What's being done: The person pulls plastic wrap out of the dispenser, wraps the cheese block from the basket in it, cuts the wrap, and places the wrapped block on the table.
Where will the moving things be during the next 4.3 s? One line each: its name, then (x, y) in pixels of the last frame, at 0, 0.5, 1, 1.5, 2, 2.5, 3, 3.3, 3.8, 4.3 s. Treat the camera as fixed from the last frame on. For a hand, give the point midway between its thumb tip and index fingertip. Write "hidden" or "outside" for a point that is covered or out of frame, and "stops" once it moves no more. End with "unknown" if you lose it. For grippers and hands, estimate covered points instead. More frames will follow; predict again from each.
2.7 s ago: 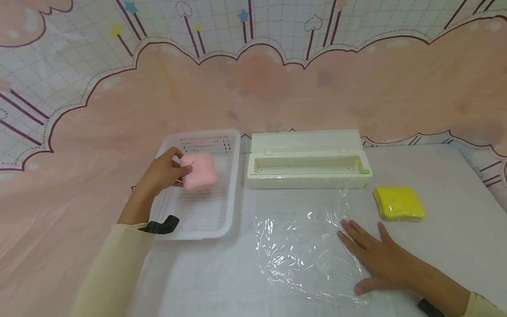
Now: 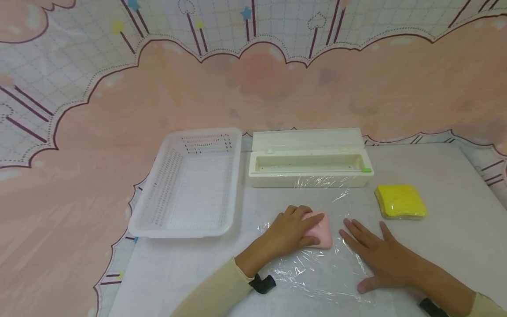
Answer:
clear plastic wrap sheet: (311, 248) (311, 248) (312, 246) (312, 240) (312, 225) (311, 222) stops
left hand: (317, 227) (288, 267) (279, 276) (275, 267) (273, 237) (272, 223) (294, 229) (299, 238) (296, 232) (295, 231)
right hand: (341, 258) (346, 262) (355, 290) (352, 289) (351, 244) (343, 224) (328, 224) (313, 240) (310, 238) (309, 237)

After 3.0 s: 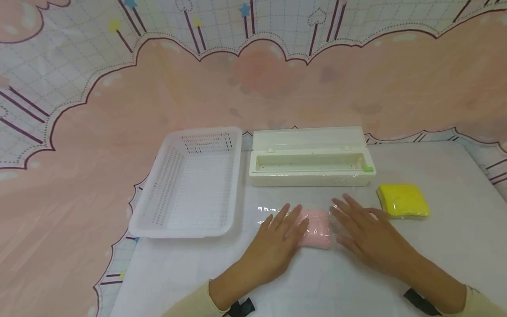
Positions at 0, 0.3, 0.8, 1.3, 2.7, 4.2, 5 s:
pink cheese block: (311, 229) (311, 229) (311, 229) (309, 228) (310, 191) stops
clear plastic wrap sheet: (312, 222) (312, 222) (311, 222) (310, 222) (310, 193) stops
left hand: (295, 229) (300, 238) (297, 232) (296, 230) (295, 187) (358, 169) (348, 166)
right hand: (329, 224) (314, 240) (311, 238) (310, 237) (313, 185) (354, 168) (352, 168)

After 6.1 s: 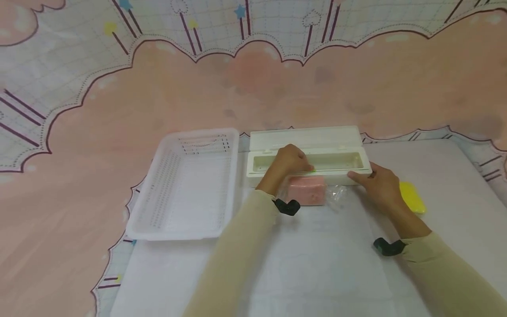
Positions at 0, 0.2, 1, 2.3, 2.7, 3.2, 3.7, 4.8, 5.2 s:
pink cheese block: (306, 191) (306, 191) (306, 191) (306, 190) (307, 190) (311, 219) (308, 220) (303, 219) (302, 219)
clear plastic wrap sheet: (307, 193) (307, 193) (307, 193) (307, 192) (307, 191) (310, 219) (305, 225) stops
green slide cutter: (312, 171) (299, 171) (275, 171) (251, 172) stops
left hand: (305, 169) (294, 169) (275, 168) (288, 184) (293, 185) (292, 208) (282, 206) (284, 215) (282, 231)
right hand: (350, 167) (350, 167) (351, 167) (343, 168) (315, 184) (313, 200) (325, 206) (318, 215) (314, 226)

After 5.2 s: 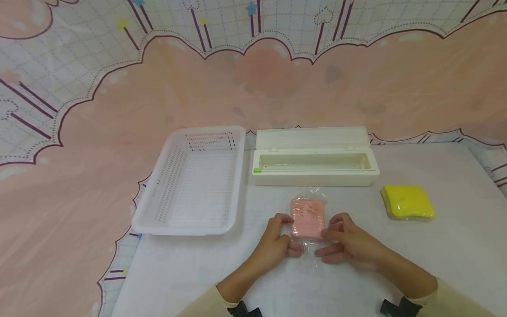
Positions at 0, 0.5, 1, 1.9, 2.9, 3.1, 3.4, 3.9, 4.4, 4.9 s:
left hand: (287, 230) (296, 239) (301, 235) (298, 230) (297, 254) (298, 248) (296, 239) (297, 241) (295, 239) (290, 225)
right hand: (319, 226) (316, 232) (308, 243) (307, 230) (315, 248) (315, 244) (315, 241) stops

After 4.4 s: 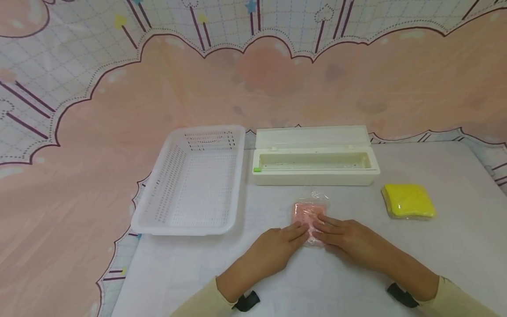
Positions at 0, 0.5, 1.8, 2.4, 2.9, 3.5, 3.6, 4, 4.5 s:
left hand: (296, 239) (291, 225) (288, 221) (290, 214) (289, 220) (292, 220) (292, 223) (294, 236) (293, 237)
right hand: (314, 240) (315, 238) (322, 233) (322, 233) (324, 232) (325, 228) (325, 229) (323, 229) (319, 233)

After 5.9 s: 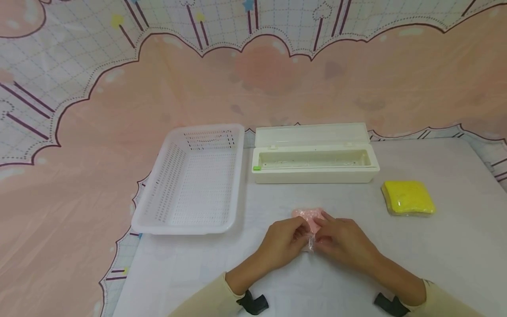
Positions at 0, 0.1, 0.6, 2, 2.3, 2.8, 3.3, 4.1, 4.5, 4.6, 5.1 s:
pink cheese block: (308, 229) (308, 229) (308, 230) (309, 232) (311, 232) (312, 234) (310, 245) (326, 241) (337, 215) (344, 208) (361, 200)
clear plastic wrap sheet: (308, 231) (308, 231) (308, 230) (309, 232) (311, 232) (312, 234) (310, 245) (326, 241) (337, 215) (344, 208) (361, 200)
left hand: (303, 235) (303, 236) (309, 246) (302, 244) (299, 243) (299, 239) (301, 247) (311, 232) (321, 209) (323, 201) (342, 197)
right hand: (309, 242) (309, 240) (310, 238) (314, 250) (315, 250) (313, 247) (311, 244) (323, 231) (345, 209) (351, 205) (370, 200)

